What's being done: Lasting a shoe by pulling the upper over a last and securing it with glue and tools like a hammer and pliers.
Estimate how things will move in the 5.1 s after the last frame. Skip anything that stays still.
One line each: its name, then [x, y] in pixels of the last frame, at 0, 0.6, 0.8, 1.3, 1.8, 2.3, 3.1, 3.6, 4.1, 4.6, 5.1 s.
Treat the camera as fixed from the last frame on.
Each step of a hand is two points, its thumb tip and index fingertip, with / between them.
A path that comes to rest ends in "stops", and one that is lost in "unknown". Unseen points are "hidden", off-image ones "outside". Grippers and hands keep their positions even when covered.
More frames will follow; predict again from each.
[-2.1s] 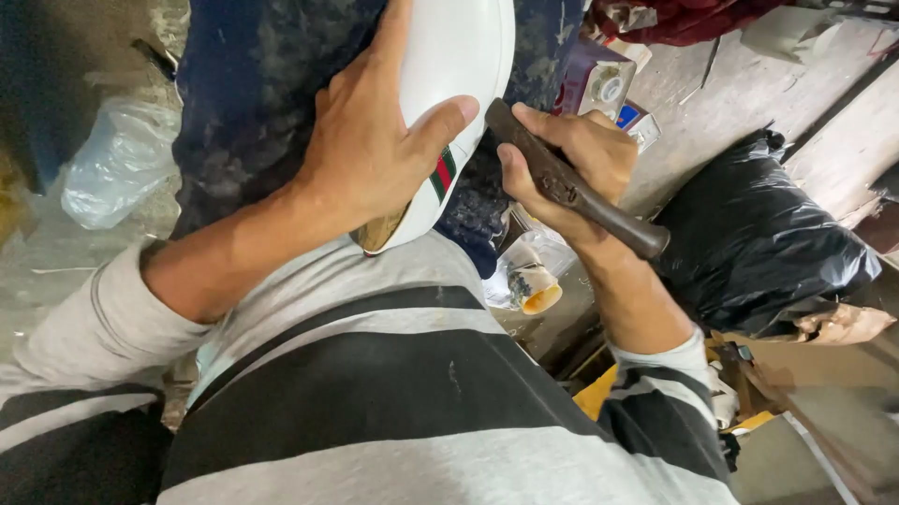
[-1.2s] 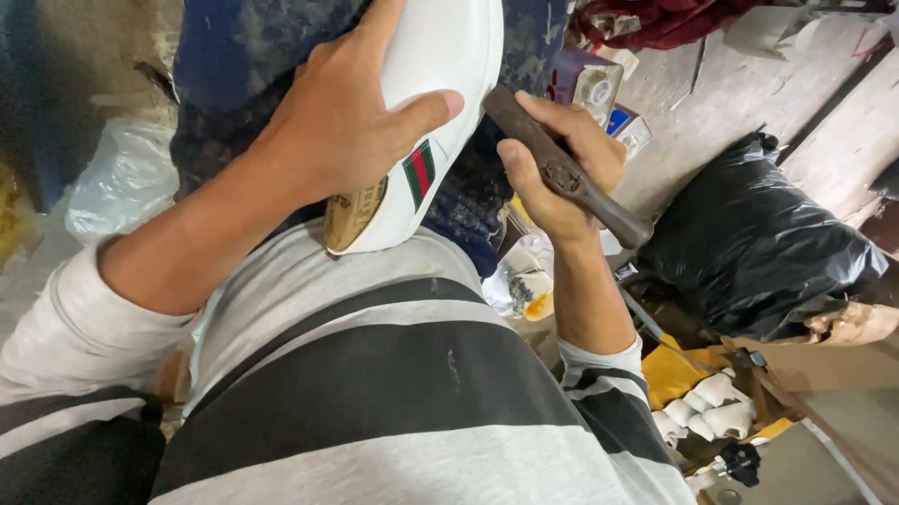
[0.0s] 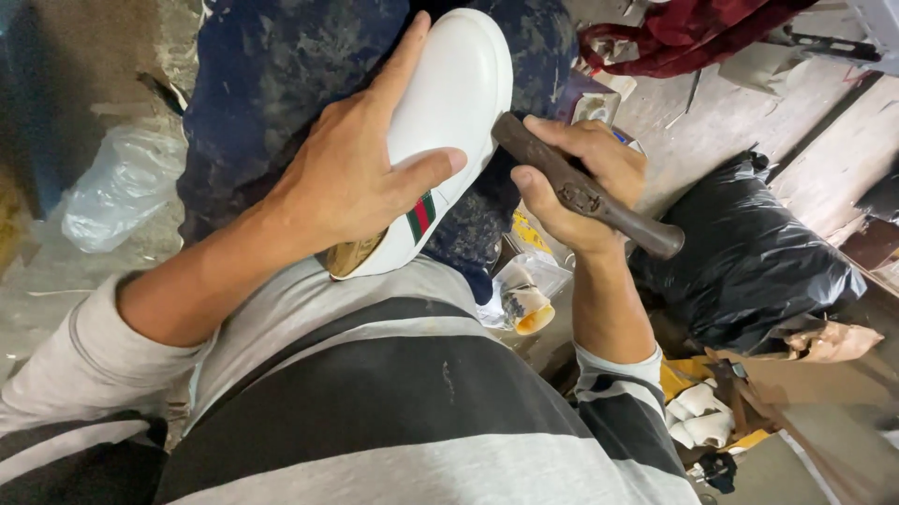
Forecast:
white slip-on shoe on a wooden last: [428, 143] [427, 145] [432, 140] [433, 139] [437, 136] [440, 146] [398, 85] [401, 87] [384, 71] [387, 71] [409, 87]
cobbler's hammer with wooden handle: [579, 192] [624, 156] [595, 169] [632, 122] [621, 125] [655, 33] [621, 213] [615, 206] [659, 205] [619, 225] [641, 194]
left hand: [455, 158]/[418, 13] [454, 164]/[423, 14] [455, 162]/[425, 12] [455, 162]/[429, 13] [456, 164]/[431, 15] [473, 182]/[441, 17] [496, 142]/outside [497, 144]/outside [487, 147]/[541, 29] [486, 150]/[546, 30] [473, 112]/[514, 65]
right hand: [518, 169]/[533, 125] [562, 139]/[570, 94] [531, 152]/[545, 104] [543, 123]/[540, 79] [546, 115]/[554, 67] [556, 68]/[547, 48] [577, 175]/[600, 126] [562, 164]/[587, 119] [608, 186]/[611, 137] [567, 190]/[592, 143] [564, 159]/[580, 128]

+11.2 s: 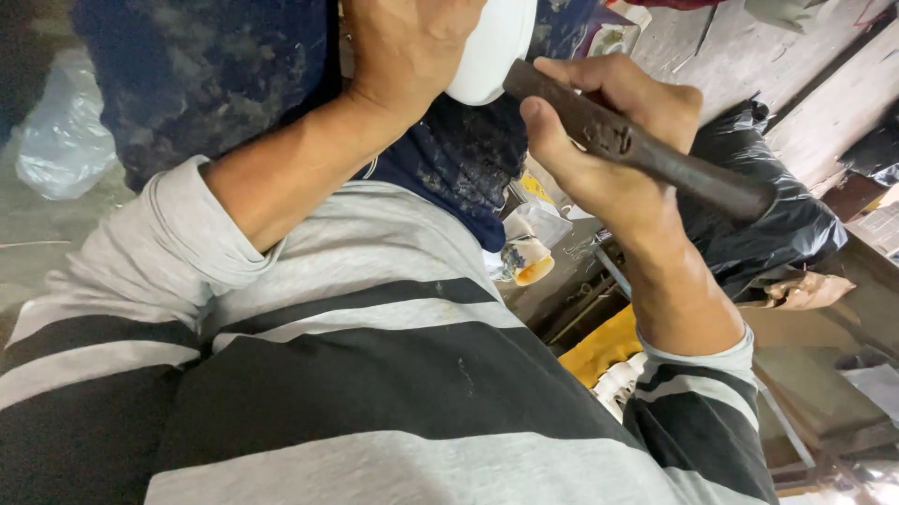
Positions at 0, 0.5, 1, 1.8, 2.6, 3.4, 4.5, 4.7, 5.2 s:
white slip-on shoe on a wooden last: hidden hidden [461, 21] outside outside [432, 59] [446, 55] [448, 49] [452, 23]
cobbler's hammer with wooden handle: [611, 136] [660, 165] [595, 180] [618, 61] [610, 84] [635, 108] [577, 122] [603, 66] [595, 91]
right hand: [530, 96]/[545, 73] [605, 139]/[592, 99] [533, 148]/[551, 100] [530, 72]/[523, 50] [526, 73]/[528, 37] [551, 99]/[542, 60] [502, 78]/[510, 33] [516, 49]/[514, 14] [526, 38]/outside

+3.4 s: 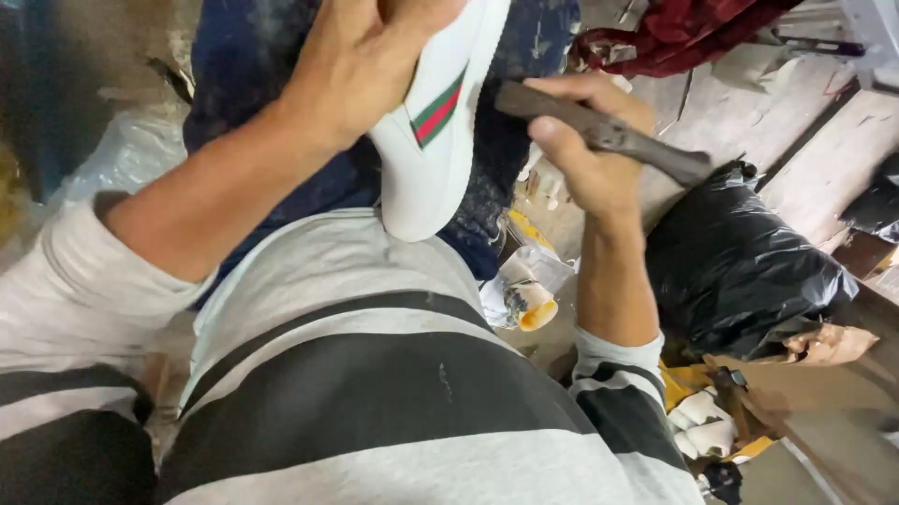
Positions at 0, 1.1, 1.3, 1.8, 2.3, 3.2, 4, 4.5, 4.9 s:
white slip-on shoe on a wooden last: [435, 95] [447, 93] [448, 86] [450, 64] [458, 53] [472, 59] [470, 51] [532, 21] [538, 10]
cobbler's hammer with wooden handle: [604, 133] [556, 143] [574, 100] [569, 118] [607, 88] [645, 68] [648, 18] [843, 73] [651, 158]
left hand: outside/[406, 5] [449, 3]/outside outside outside outside [484, 2]/outside [493, 35]/outside [516, 62]/outside outside
right hand: [533, 126]/[526, 98] [492, 107]/[498, 75] [503, 86]/[501, 61] [510, 77]/[524, 42] [537, 55]/[556, 14] [573, 46]/[583, 3] [555, 17]/outside [736, 45]/[721, 7] [590, 113]/[617, 61]

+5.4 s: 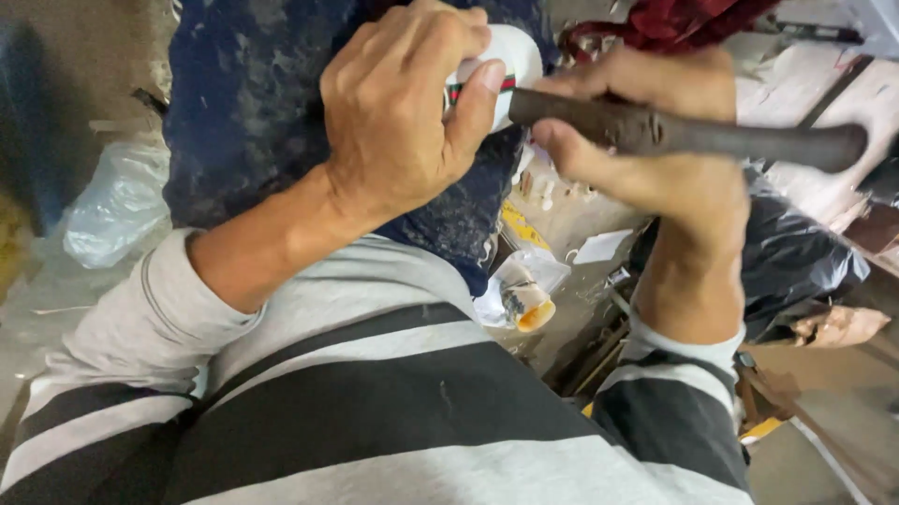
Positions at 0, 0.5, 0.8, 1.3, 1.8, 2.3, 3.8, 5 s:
white slip-on shoe on a wooden last: [478, 77] [365, 135] [363, 178] [367, 205] [400, 144] [399, 132] [389, 116] [386, 235]
cobbler's hammer with wooden handle: [639, 130] [599, 150] [576, 183] [588, 186] [626, 236] [672, 226] hidden [867, 31]
left hand: [491, 66]/[472, 60] [54, 24]/[134, 102] [230, 236]/[142, 99] [360, 273]/[417, 160] [421, 180]/[399, 94] [416, 168]/[389, 79] [342, 211]/[240, 65] [297, 242]/[390, 171]
right hand: [538, 122]/[544, 103] [575, 151]/[574, 137] [561, 190]/[557, 187] [561, 175]/[555, 164] [584, 223]/[574, 207] [609, 198]/[631, 180] unknown

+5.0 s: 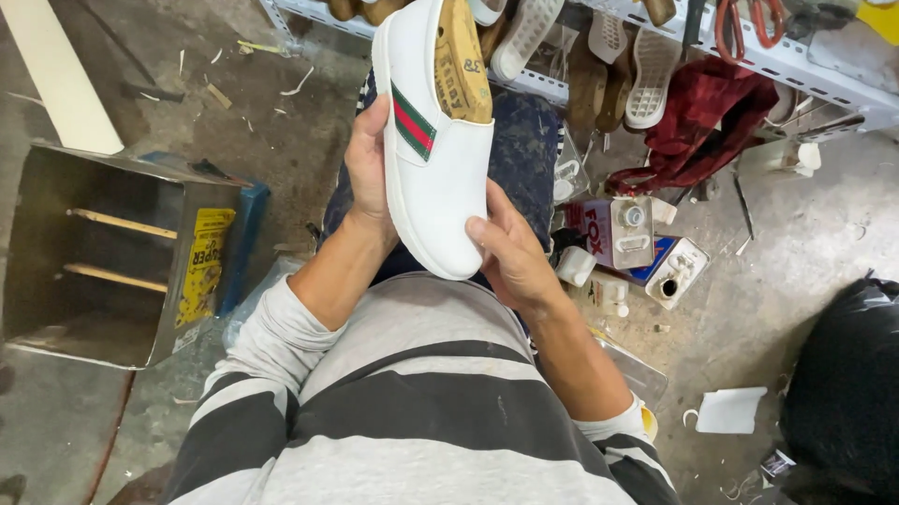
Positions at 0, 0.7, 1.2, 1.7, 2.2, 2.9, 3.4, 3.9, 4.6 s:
white slip-on shoe on a wooden last: [435, 133] [404, 107] [421, 166] [510, 248] [493, 237] [447, 198] [425, 183] [430, 166] [469, 125]
left hand: [386, 99]/[436, 80] [359, 79]/[394, 70] [270, 88]/[367, 62] [439, 318]/[491, 244] [423, 290]/[493, 236] [387, 204]/[484, 240] [378, 199]/[469, 206] [374, 175]/[457, 170] [428, 191]/[419, 127]
right hand: [469, 221]/[457, 174] [516, 195]/[460, 155] [535, 170]/[526, 119] [557, 183]/[548, 121] [585, 164]/[548, 114] [570, 158]/[515, 129] [557, 195]/[507, 161] [540, 193]/[515, 149] [487, 210]/[513, 152]

